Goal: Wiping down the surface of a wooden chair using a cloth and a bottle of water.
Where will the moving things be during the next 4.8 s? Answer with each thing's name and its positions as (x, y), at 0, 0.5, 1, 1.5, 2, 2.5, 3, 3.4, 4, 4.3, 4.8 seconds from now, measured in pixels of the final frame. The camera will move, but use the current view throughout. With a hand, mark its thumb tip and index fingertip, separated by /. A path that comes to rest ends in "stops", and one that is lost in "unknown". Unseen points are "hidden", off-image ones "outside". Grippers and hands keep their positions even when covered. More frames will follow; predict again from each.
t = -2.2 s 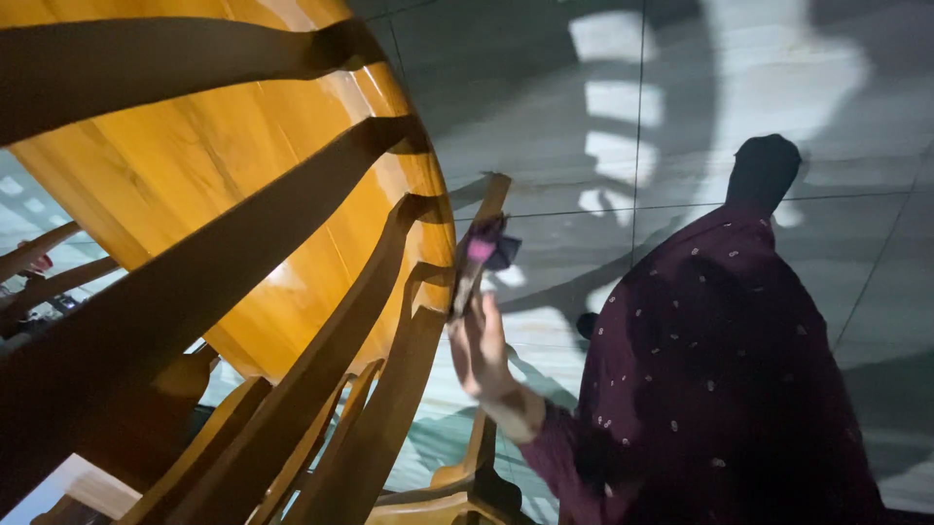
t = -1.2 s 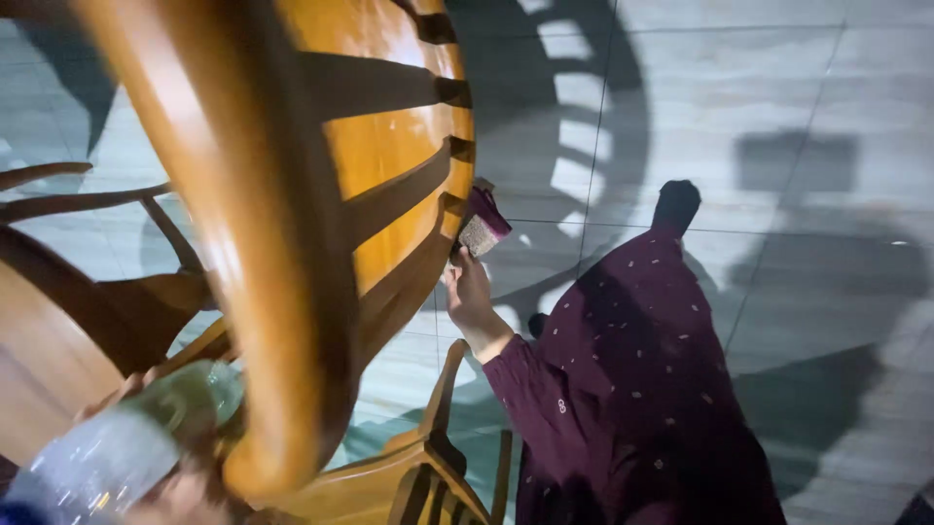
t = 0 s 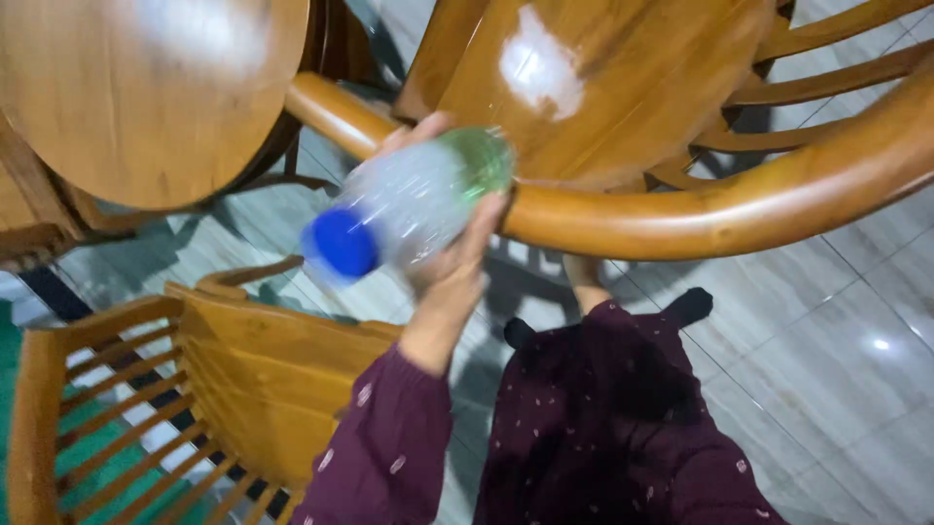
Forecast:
grey cloth with pink stripe: hidden (531, 217) (466, 176) (468, 170) (458, 140) (460, 178) (452, 148) (442, 152) (465, 175) (476, 173) (506, 194)
clear plastic bottle with blue cap: (413, 201) (288, 355) (301, 330) (313, 326) (328, 326) (332, 326) (328, 323) (321, 319) (319, 319) (321, 315) (314, 318)
left hand: (512, 195)/(422, 141) (325, 343)/(265, 333) (326, 324)/(279, 309) (339, 330)/(288, 307) (350, 342)/(307, 305) (355, 336)/(312, 305) (338, 342)/(313, 303) (335, 332)/(306, 298) (339, 326)/(311, 299) (344, 325)/(312, 296) (335, 327)/(308, 298)
right hand: (571, 217)/(579, 202) (515, 219)/(522, 224) (451, 189)/(458, 188) (470, 198)/(476, 191) (452, 149)/(461, 154) (464, 190)/(466, 183) (441, 158)/(454, 148) (441, 160)/(452, 145) (462, 167)/(475, 156) (475, 190)/(476, 171) (509, 196)/(510, 192)

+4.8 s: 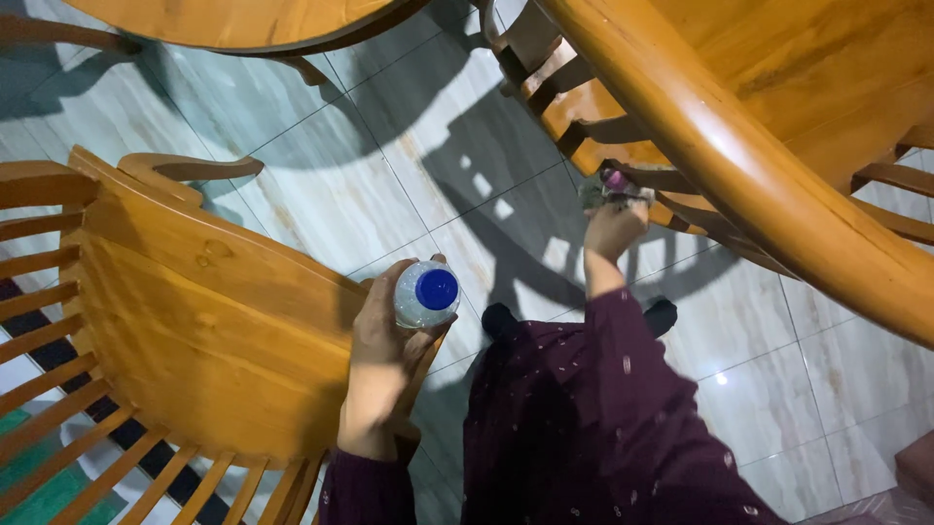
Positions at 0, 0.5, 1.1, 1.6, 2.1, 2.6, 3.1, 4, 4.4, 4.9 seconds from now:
grey cloth with pink stripe: (613, 188) (623, 258) (612, 247) (779, 249) (880, 191) (917, 321) outside outside (747, 385) (613, 249)
clear plastic bottle with blue cap: (425, 295) (422, 291) (404, 284) (383, 294) (346, 498) outside outside outside (794, 512) (819, 336)
wooden chair with curved slatted back: (766, 95) (766, 95) (766, 95) (766, 95) outside (863, 49) (848, 125) (826, 151) stops
left hand: (456, 315)/(420, 265) (453, 318)/(413, 267) (435, 302)/(397, 258) (427, 307)/(367, 269) (416, 497)/(334, 472) outside outside outside outside/(765, 440) (641, 288)/(589, 273)
right hand: (617, 191)/(617, 186) (618, 283)/(622, 278) (621, 267)/(628, 263) (784, 296)/(786, 257) (872, 210)/(840, 179) (905, 341)/(879, 304) outside outside/(892, 493) outside/(833, 495) (813, 373)/(822, 280)

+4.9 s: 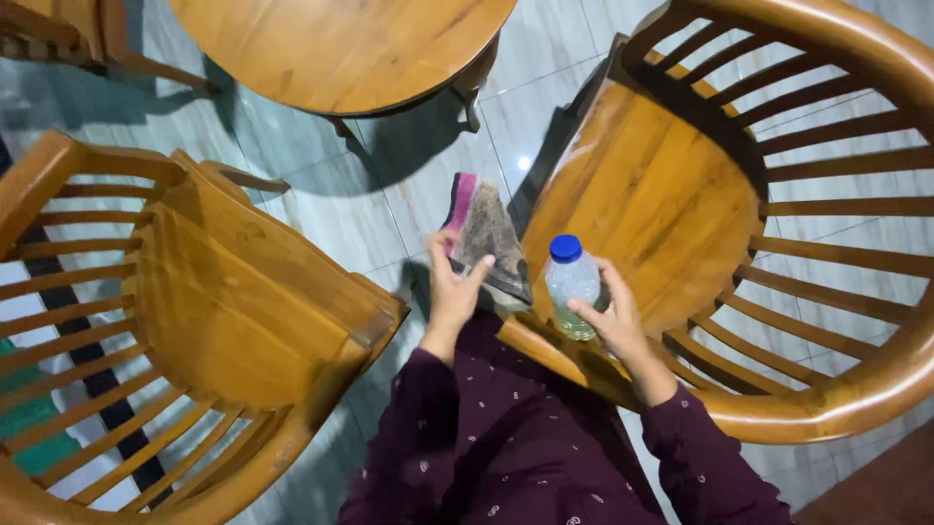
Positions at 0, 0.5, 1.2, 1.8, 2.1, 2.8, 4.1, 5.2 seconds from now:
grey cloth with pink stripe: (485, 236) (460, 210) (504, 279) (500, 292) (525, 236) (513, 257) (476, 294) (506, 288)
clear plastic bottle with blue cap: (574, 287) (508, 245) (591, 235) (623, 245) (604, 236) (612, 246) (628, 244) (592, 235)
left hand: (496, 258)/(472, 248) (458, 234)/(460, 225) (501, 289)/(502, 294) (490, 298)/(501, 305) (517, 249)/(526, 262) (508, 267)/(507, 259) (476, 310)/(484, 308) (500, 292)/(510, 303)
right hand: (567, 303)/(579, 262) (497, 264)/(522, 234) (590, 236)/(600, 216) (633, 246)/(628, 237) (610, 234)/(614, 227) (624, 247)/(622, 231) (632, 252)/(636, 235) (593, 242)/(598, 230)

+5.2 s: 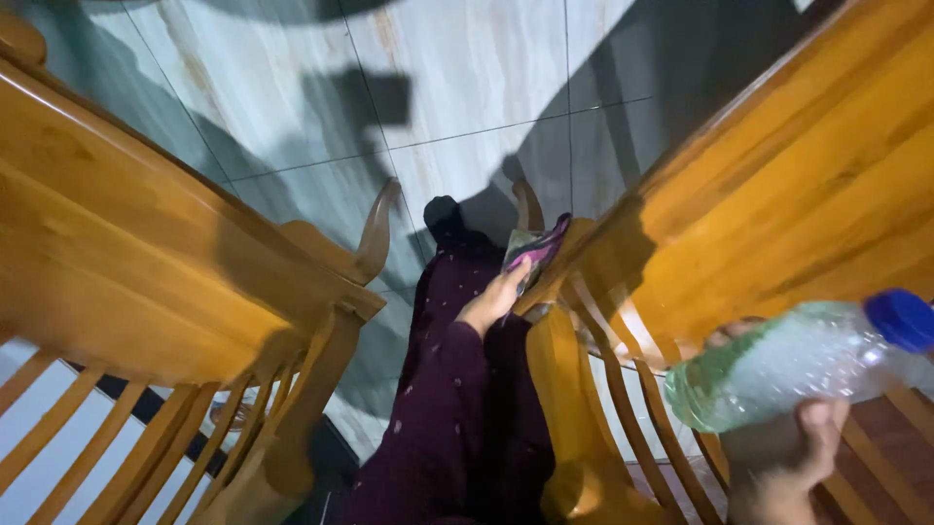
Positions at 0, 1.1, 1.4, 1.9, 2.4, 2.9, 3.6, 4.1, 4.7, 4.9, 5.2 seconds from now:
grey cloth with pink stripe: (536, 249) (530, 191) (536, 228) (526, 204) (543, 219) (517, 258) (510, 301) (629, 241) (594, 273) (676, 184) (856, 68)
clear plastic bottle with blue cap: (795, 362) (660, 321) (638, 306) (650, 306) (698, 316) (640, 274) (743, 361) (749, 359) (787, 362) (810, 358) (816, 279)
left hand: (529, 261)/(536, 267) (534, 200)/(520, 202) (536, 248)/(547, 233) (551, 218)/(564, 211) (566, 208)/(567, 198) (509, 250)/(528, 256) (518, 329)/(516, 309) (607, 285)/(614, 236) (590, 317)/(589, 276) (662, 240)/(671, 189) (812, 137)/(854, 63)
right hand: (811, 411)/(801, 335) (664, 364)/(678, 307) (634, 341)/(641, 283) (649, 343)/(658, 286) (690, 355)/(704, 314) (630, 306)/(630, 244) (715, 395)/(735, 320) (732, 391)/(753, 322) (758, 386)/(789, 332) (780, 378)/(813, 323) (788, 292)/(816, 251)

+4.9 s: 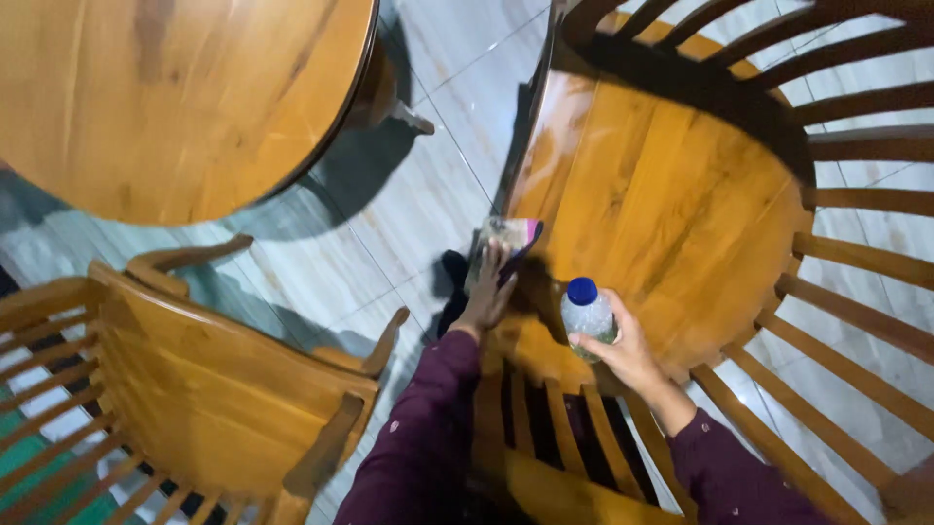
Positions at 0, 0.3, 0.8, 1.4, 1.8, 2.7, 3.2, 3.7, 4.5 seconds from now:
grey cloth with pink stripe: (505, 244) (535, 156) (544, 53) (515, 142) (489, 128) (555, 96) (551, 126) (550, 49) (563, 28)
clear plastic bottle with blue cap: (588, 318) (574, 268) (565, 220) (538, 201) (519, 219) (626, 138) (652, 194) (622, 161) (608, 147)
left hand: (515, 280)/(504, 247) (539, 193)/(531, 154) (553, 74)/(554, 52) (499, 157)/(509, 150) (459, 137)/(491, 132) (535, 108)/(550, 119) (539, 138)/(550, 163) (546, 41)/(554, 61) (567, 19)/(590, 40)
right hand: (571, 337)/(582, 295) (555, 281)/(571, 252) (550, 226)/(571, 201) (523, 195)/(541, 177) (501, 212)/(515, 202) (590, 155)/(648, 127) (591, 183)/(636, 176) (575, 150)/(625, 124) (565, 146)/(618, 118)

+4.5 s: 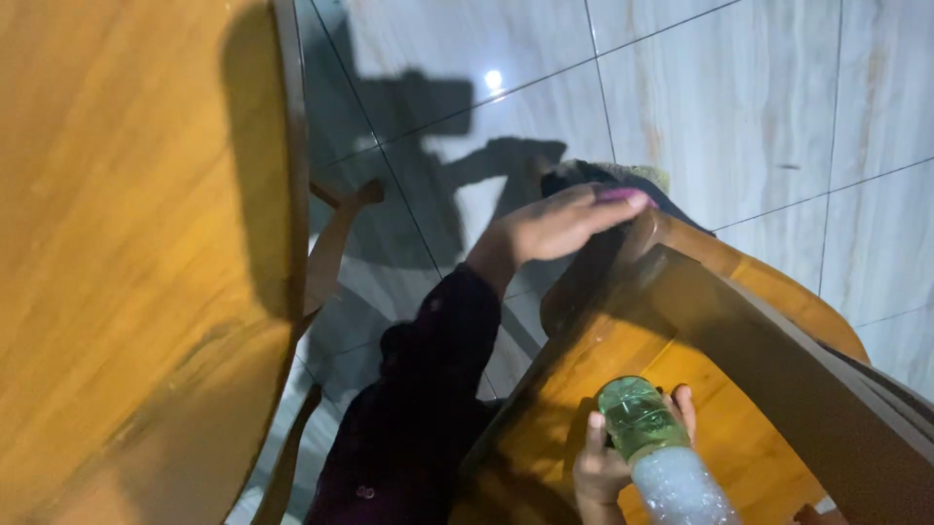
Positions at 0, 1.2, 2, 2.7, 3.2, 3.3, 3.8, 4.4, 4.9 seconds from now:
grey cloth with pink stripe: (620, 190) (544, 185) (652, 216) (550, 395) (481, 498) (470, 514) outside outside outside
clear plastic bottle with blue cap: (664, 459) (655, 465) (640, 418) (687, 452) outside outside outside outside outside
left hand: (638, 200)/(652, 211) (543, 162)/(538, 177) (655, 274)/(675, 214) (575, 459)/(592, 408) outside/(515, 513) outside/(510, 518) outside outside outside
right hand: (594, 408)/(683, 403) (594, 413)/(688, 413) (582, 376)/(677, 388) (614, 445)/(646, 414) outside outside outside outside outside

